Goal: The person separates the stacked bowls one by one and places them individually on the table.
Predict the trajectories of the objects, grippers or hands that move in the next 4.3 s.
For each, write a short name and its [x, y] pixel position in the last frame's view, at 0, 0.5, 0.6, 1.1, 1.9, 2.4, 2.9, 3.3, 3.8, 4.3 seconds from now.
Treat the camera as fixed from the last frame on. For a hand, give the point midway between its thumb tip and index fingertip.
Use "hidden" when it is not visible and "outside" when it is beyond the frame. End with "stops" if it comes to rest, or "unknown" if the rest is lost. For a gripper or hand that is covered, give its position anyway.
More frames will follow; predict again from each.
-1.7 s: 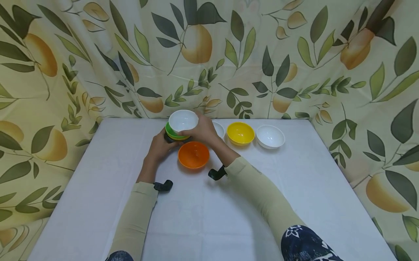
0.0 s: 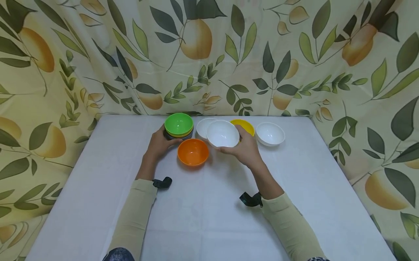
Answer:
white bowl: [223, 135] [228, 142] [228, 143] [228, 148] stops
right hand: [230, 137] [237, 143] [237, 144] [236, 151] [236, 152] [237, 153] [237, 154] [237, 154] [238, 154] [240, 146]

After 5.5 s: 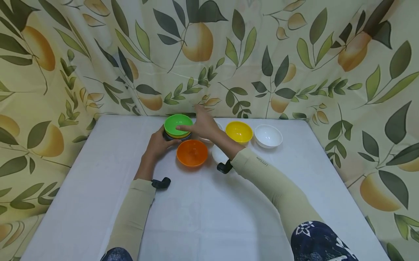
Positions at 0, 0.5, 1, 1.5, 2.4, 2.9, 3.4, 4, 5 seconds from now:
green bowl: [178, 125] [177, 125] [176, 125] [176, 125] [176, 125] [176, 124] [176, 122] [182, 119] [209, 119]
right hand: [194, 115] [188, 121] [186, 130] [187, 129] [187, 129] [187, 129] [186, 127] [190, 122] [218, 121]

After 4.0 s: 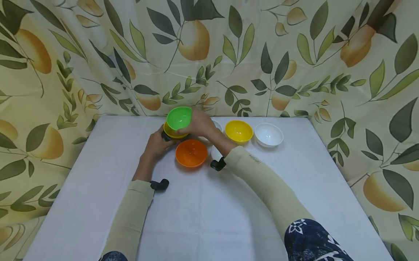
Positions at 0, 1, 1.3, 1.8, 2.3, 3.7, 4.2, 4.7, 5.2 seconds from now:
green bowl: [180, 119] [207, 119] [222, 122] [244, 128] [255, 140] [258, 156] stops
right hand: [189, 122] [216, 121] [233, 123] [253, 130] [263, 144] [266, 158] stops

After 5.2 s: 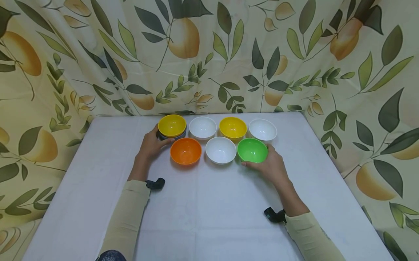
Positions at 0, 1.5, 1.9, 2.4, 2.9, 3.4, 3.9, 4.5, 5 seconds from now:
yellow bowl: [172, 125] [172, 125] [172, 125] [170, 126] [170, 125] [170, 124] [171, 119] [174, 114] [194, 115]
right hand: [261, 153] [204, 116] [188, 115] [180, 130] [181, 131] [181, 128] [181, 124] [183, 118] [203, 118]

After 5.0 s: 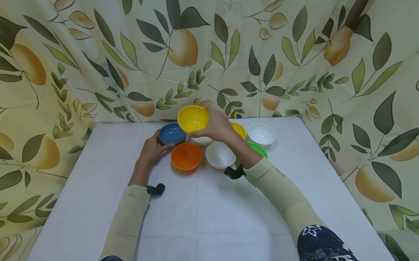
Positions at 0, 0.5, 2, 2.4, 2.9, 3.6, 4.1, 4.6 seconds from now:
yellow bowl: [193, 120] [219, 125] [283, 140] [290, 149] [286, 156] stops
right hand: [202, 123] [228, 126] [289, 143] [298, 152] [297, 159] [295, 158] stops

